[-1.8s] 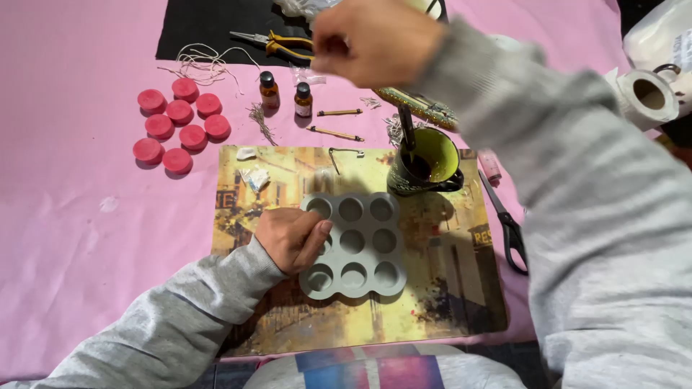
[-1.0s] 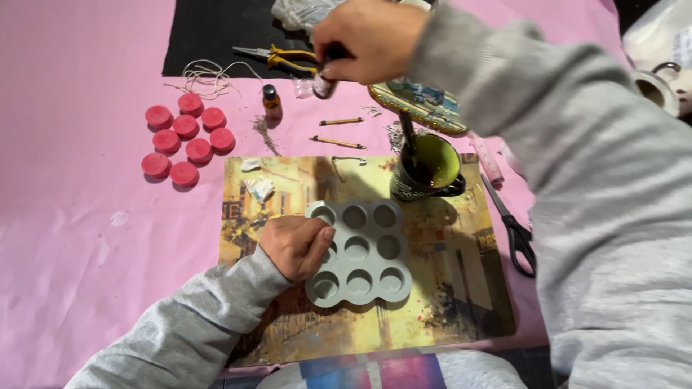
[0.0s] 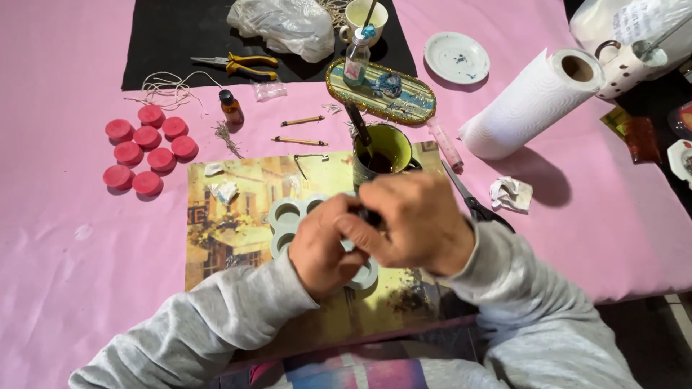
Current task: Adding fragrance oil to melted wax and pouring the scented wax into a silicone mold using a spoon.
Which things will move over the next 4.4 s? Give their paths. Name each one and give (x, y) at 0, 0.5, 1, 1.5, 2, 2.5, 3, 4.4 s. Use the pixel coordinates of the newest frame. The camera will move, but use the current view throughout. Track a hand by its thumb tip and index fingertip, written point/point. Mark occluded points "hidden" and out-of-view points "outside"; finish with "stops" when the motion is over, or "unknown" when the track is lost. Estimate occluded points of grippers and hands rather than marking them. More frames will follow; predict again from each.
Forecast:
amber fragrance oil bottle: (360, 224) (342, 244) (339, 231) (334, 191) (338, 184) (354, 198) (418, 115) (409, 129)
small black bottle cap: (370, 217) (354, 235) (347, 223) (425, 184) (422, 219) (415, 217) (405, 213) (405, 213)
left hand: (362, 245)/(365, 211) (375, 261)/(365, 255) (365, 250)/(371, 238) (337, 205)/(356, 180) (334, 201)/(354, 149) (349, 218)/(364, 179) (389, 335)/(394, 310) (379, 378)/(357, 381)
right hand: (337, 220)/(382, 226) (345, 255)/(339, 226) (353, 240)/(335, 223) (424, 202)/(436, 181) (417, 230)/(421, 214) (378, 220)/(358, 187) (445, 102)/(424, 108) (394, 128)/(403, 120)

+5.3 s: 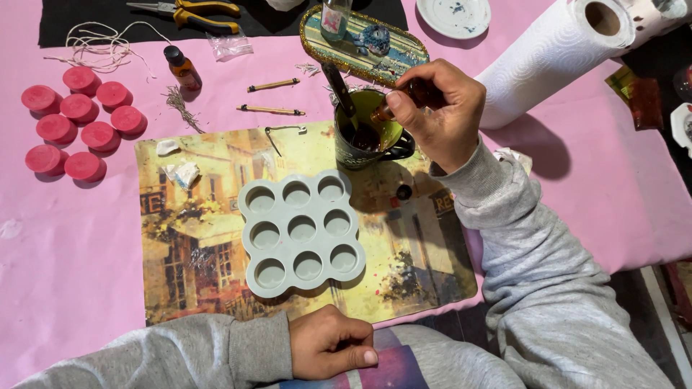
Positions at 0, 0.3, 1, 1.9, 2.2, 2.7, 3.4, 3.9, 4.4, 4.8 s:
amber fragrance oil bottle: (409, 100) (408, 99) (408, 98) (409, 100) (405, 97) (396, 101) (393, 110) (394, 106) (404, 89) (417, 71)
right hand: (390, 96)/(400, 87) (390, 97)/(400, 89) (390, 96)/(399, 86) (390, 100)/(400, 91) (397, 89)/(402, 84) (406, 78)/(403, 90) (388, 97)/(390, 93) (393, 93)/(393, 90) (418, 68)/(414, 90) (441, 72)/(408, 55)

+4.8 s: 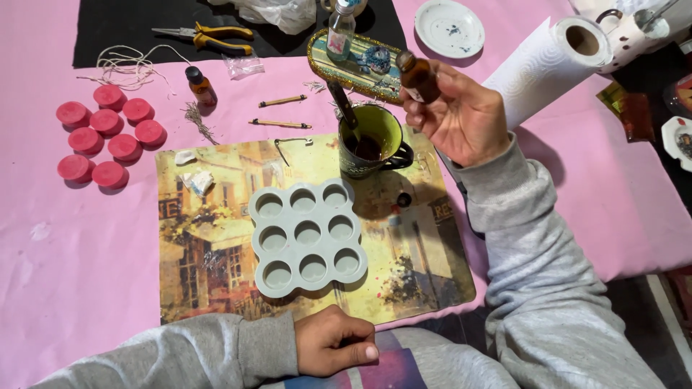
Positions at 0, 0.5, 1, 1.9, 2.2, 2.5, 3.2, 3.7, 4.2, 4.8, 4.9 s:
amber fragrance oil bottle: (417, 79) (392, 234) (366, 256) (367, 259) (367, 263) (358, 257) (352, 229) (256, 78) (240, 90) (248, 102) (248, 102)
small black bottle cap: (403, 200) hidden hidden (426, 230) (399, 257) (387, 255) (376, 218) (261, 65) (236, 78) (243, 89) (243, 89)
metal spoon with dark handle: (345, 109) (345, 109) (345, 109) (345, 109) (345, 109) (345, 109) (345, 109) (350, 104) (386, 105) (397, 123) (400, 126)
left hand: (373, 353)/(353, 361) (388, 257)/(372, 184) (386, 247)/(375, 203) (388, 246)/(373, 204) (390, 250)/(376, 207) (381, 246)/(370, 207) (370, 223)/(358, 191) (271, 88)/(256, 74) (249, 99)/(229, 79) (276, 125)/(250, 99) (287, 162)/(280, 148)
right hand: (440, 80)/(409, 63) (397, 242)/(375, 199) (396, 227)/(394, 203) (424, 229)/(418, 217) (390, 258)/(377, 218) (386, 239)/(370, 221) (372, 217)/(380, 195) (350, 100)/(351, 69) (375, 110)/(380, 103) (389, 117)/(391, 120) (394, 113)/(397, 117)

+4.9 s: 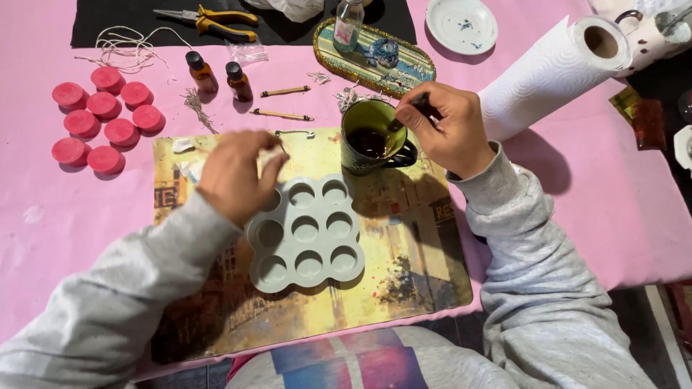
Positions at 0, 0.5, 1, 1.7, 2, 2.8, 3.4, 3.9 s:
left hand: (283, 156)/(277, 141) (358, 285)/(361, 270) (357, 192)/(332, 123) (382, 182)/(370, 105) (372, 179)/(368, 106) (402, 207)/(390, 185) (401, 199)/(387, 199) (380, 192)/(368, 195)
right hand: (395, 108)/(397, 112) (412, 99)/(422, 117) (387, 113)/(397, 126) (394, 127)/(395, 121) (392, 116)/(397, 116) (388, 103)/(398, 125) (377, 122)/(380, 126) (389, 128)/(394, 132)

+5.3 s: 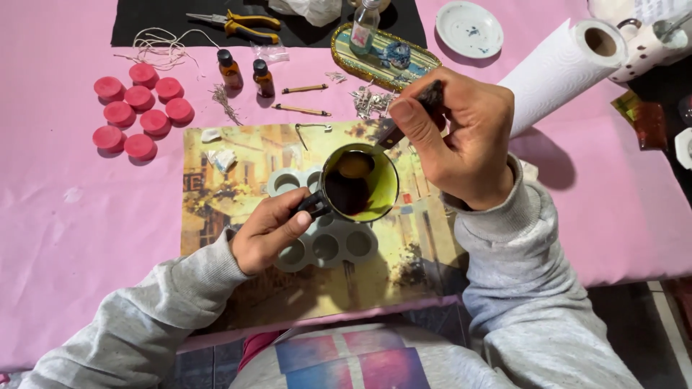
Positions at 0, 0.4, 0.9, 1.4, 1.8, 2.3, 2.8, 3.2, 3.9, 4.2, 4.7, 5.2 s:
black mug with green interior: (359, 184) (338, 192) (329, 187) (330, 186) (329, 184) (329, 186) (330, 183) (329, 176) (329, 180) (330, 185) (328, 182) (317, 167)
metal spoon with dark handle: (391, 132) (377, 173) (371, 175) (365, 183) (364, 181) (369, 180) (370, 175) (376, 172) (378, 181) (368, 184) (356, 170) (351, 152)
left hand: (307, 217)/(315, 222) (295, 218)/(294, 224) (289, 209)/(292, 218) (289, 209)/(292, 218) (289, 208)/(292, 217) (289, 207)/(290, 218) (290, 206)/(293, 215) (286, 201)/(290, 210) (287, 202)/(289, 209) (286, 206)/(294, 206) (287, 203)/(284, 212) (280, 182)/(270, 208)
right hand: (391, 106)/(399, 114) (412, 201)/(398, 172) (396, 214)/(391, 181) (376, 211)/(376, 186) (376, 218)/(378, 190) (384, 216)/(389, 186) (382, 204)/(387, 179) (393, 204)/(395, 177) (418, 209)/(402, 183) (401, 225)/(387, 192) (366, 189)/(369, 175) (363, 119)/(362, 136)

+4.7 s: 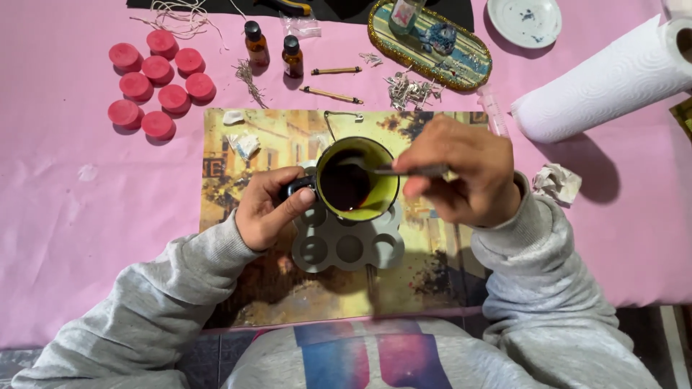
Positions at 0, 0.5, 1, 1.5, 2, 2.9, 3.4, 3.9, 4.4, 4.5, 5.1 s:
black mug with green interior: (357, 179) (347, 162) (333, 148) (320, 139) (321, 133) (340, 155) (348, 168) (344, 164) stops
metal spoon with dark handle: (389, 171) (381, 149) (384, 138) (361, 132) (359, 127) (378, 154) (384, 159) (389, 149) (401, 143) (401, 142) (432, 139)
gray nine-cavity silicone mold: (348, 217) (348, 217) (348, 217) (348, 217) (378, 202) (410, 184) stops
left hand: (310, 196)/(306, 205) (305, 175)/(293, 200) (289, 169)/(284, 181) (282, 150)/(270, 177) (284, 147)/(274, 173) (302, 167)/(286, 191) (313, 179)/(299, 198) (307, 175)/(292, 198) stops
right hand: (399, 191)/(402, 176) (397, 115)/(394, 133) (397, 132)/(399, 127) (414, 124)/(415, 140) (415, 174)/(417, 165) (412, 171)/(395, 121) (413, 137)/(394, 146) (444, 114)/(423, 127) (461, 106)/(437, 118) (460, 104)/(436, 118) (496, 102)/(473, 116)

